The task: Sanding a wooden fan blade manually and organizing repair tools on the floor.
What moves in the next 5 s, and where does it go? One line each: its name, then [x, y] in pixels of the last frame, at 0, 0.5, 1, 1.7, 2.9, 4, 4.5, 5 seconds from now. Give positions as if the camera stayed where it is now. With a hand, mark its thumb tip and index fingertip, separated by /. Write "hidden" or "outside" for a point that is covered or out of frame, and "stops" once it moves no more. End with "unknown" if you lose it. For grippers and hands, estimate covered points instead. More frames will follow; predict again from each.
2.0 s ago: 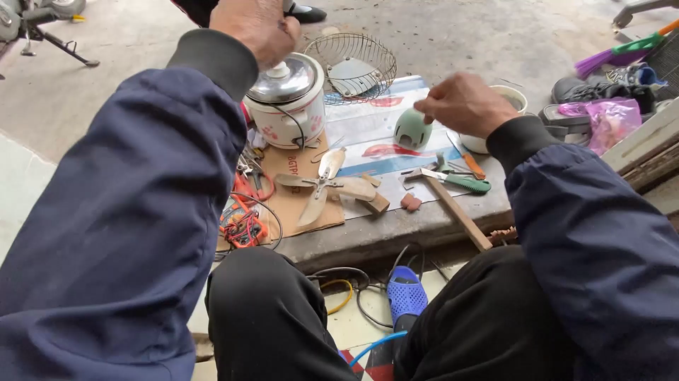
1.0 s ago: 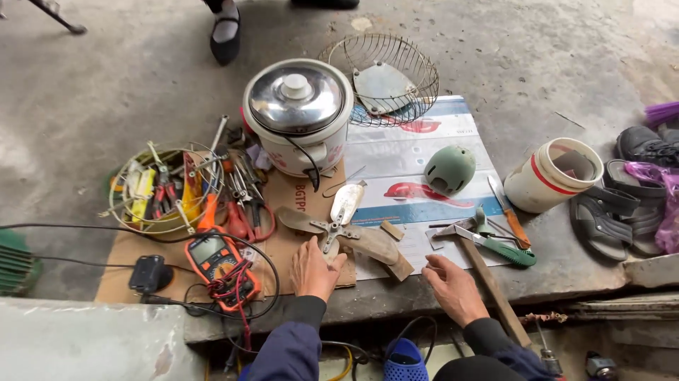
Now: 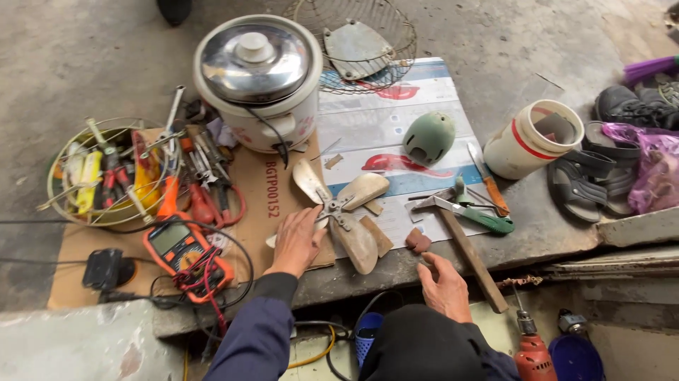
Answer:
four-bladed fan propeller: [332, 208] [330, 209] [326, 213] [354, 222] [353, 221] [350, 237] [347, 232] [347, 232]
reddish-brown sandpaper piece: [418, 241] [414, 245] [424, 259] [400, 256] [407, 254] [404, 252] hidden hidden
bunch of banknotes: hidden hidden hidden hidden hidden [255, 89] [255, 89] [268, 70]
left hand: [321, 234]/[319, 208] [349, 279]/[335, 268] [352, 259]/[345, 253] [386, 263]/[378, 269] [385, 262]/[378, 268] [376, 283]/[368, 283] [228, 184]/[245, 174] [206, 128]/[220, 141]
right hand: [421, 271]/[425, 259] [417, 246]/[430, 247] [424, 263]/[424, 254] [402, 259]/[404, 263] [409, 259]/[407, 253] [403, 256]/[415, 244] [298, 137]/[292, 134] [269, 92]/[280, 92]

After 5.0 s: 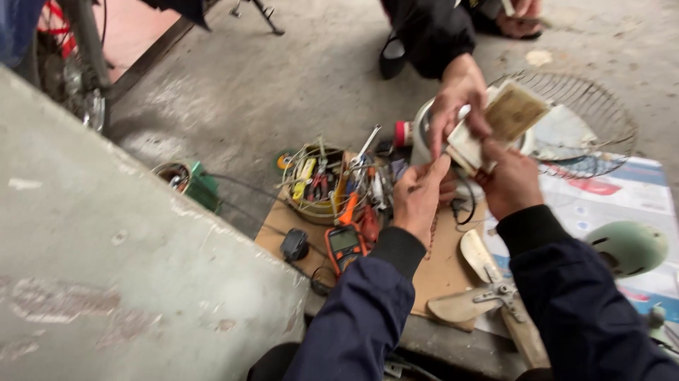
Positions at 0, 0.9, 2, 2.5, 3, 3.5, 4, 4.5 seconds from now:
four-bladed fan propeller: [503, 290] [503, 290] [503, 290] [486, 272] [491, 273] [490, 270] stops
reddish-brown sandpaper piece: hidden hidden [542, 313] [569, 330] [552, 329] [554, 333] [551, 319] [553, 317]
bunch of banknotes: [496, 125] [328, 224] [338, 241] stops
left hand: [445, 158]/[436, 169] [320, 259]/[301, 217] [455, 277]/[450, 265] [521, 320]/[489, 309] [514, 322]/[490, 308] [515, 320]/[488, 303] [517, 323]/[489, 304] [514, 318]/[494, 306]
right hand: [486, 141]/[492, 143] [479, 249]/[472, 236] [539, 318]/[547, 313] [563, 331]/[565, 326] [536, 325]/[545, 332] [540, 326]/[548, 341] [537, 315]/[552, 334] [534, 313]/[551, 330]

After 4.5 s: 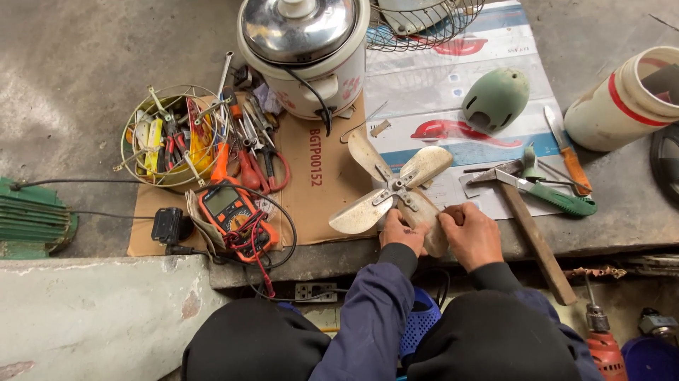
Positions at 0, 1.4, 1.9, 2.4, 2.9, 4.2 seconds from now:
reddish-brown sandpaper piece: [453, 215] [461, 232] [462, 235] [461, 231] [460, 230] [452, 206]
right hand: [436, 218]/[453, 228] [448, 232]/[452, 237] [444, 235]/[451, 243] [446, 232]/[453, 239] [446, 232]/[452, 239] [438, 213]/[445, 214]

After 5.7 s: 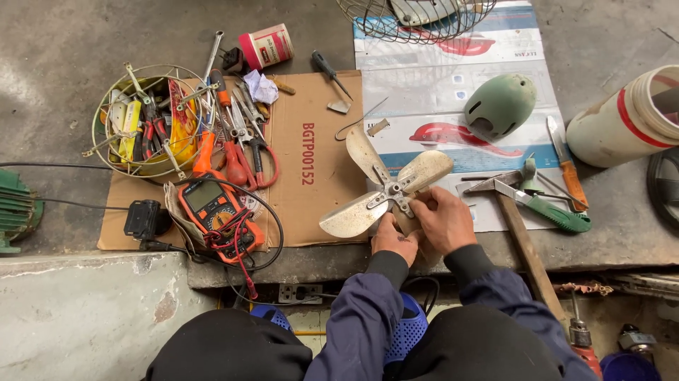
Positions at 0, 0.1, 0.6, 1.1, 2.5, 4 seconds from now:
reddish-brown sandpaper piece: [425, 199] [434, 220] [434, 211] [428, 222] [443, 211] [439, 224]
left hand: [414, 231]/[401, 227] [415, 230]/[400, 226] [420, 244]/[400, 229] stops
right hand: [410, 207]/[418, 205] [418, 222]/[425, 221] [418, 214]/[424, 211] [417, 221]/[422, 218] [424, 216]/[430, 214] [427, 225]/[434, 223]

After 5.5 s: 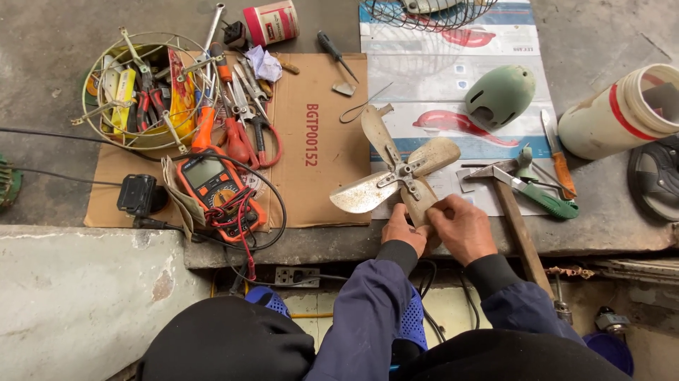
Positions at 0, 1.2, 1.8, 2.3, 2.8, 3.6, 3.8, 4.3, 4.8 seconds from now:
reddish-brown sandpaper piece: [443, 212] [452, 212] [446, 198] [457, 210] [457, 218] [446, 219] [437, 209] [442, 213] [445, 215]
right hand: [428, 215]/[434, 211] [435, 216]/[441, 215] [429, 201]/[446, 212] [438, 213]/[453, 224] [445, 216]/[450, 220] [431, 217]/[436, 216] [425, 213]/[430, 212] [427, 215]/[432, 213] [429, 218]/[435, 217]

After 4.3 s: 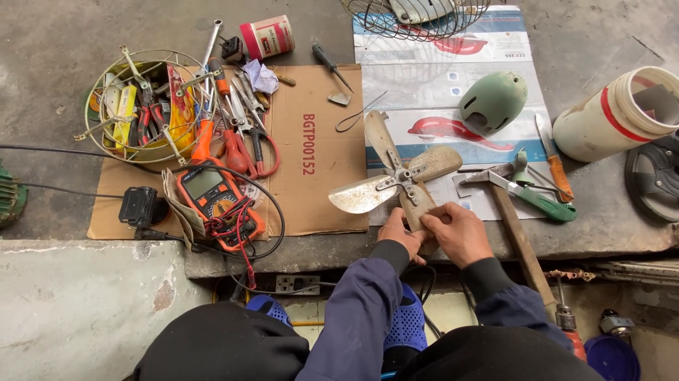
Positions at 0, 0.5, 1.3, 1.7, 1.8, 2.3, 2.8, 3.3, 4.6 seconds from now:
four-bladed fan propeller: [403, 177] [402, 174] [403, 175] [405, 174] [407, 176] [407, 174] [407, 178] [406, 175] [393, 188]
reddish-brown sandpaper piece: [439, 217] [442, 219] [441, 220] [442, 220] [435, 213] [439, 219] [441, 209] [441, 219] [490, 227]
left hand: [423, 230]/[411, 217] [424, 231]/[411, 218] [424, 231]/[410, 218] [425, 231]/[411, 218] [425, 230]/[412, 219] [420, 230]/[407, 214] [425, 232]/[410, 218] [426, 233]/[410, 220] [374, 230]/[368, 237]
right hand: [424, 219]/[429, 217] [427, 222]/[433, 221] [428, 221]/[433, 220] [428, 222]/[432, 219] [425, 218]/[429, 215] [424, 221]/[430, 218] [426, 212]/[432, 210] [429, 218]/[435, 215] [470, 218]/[474, 219]

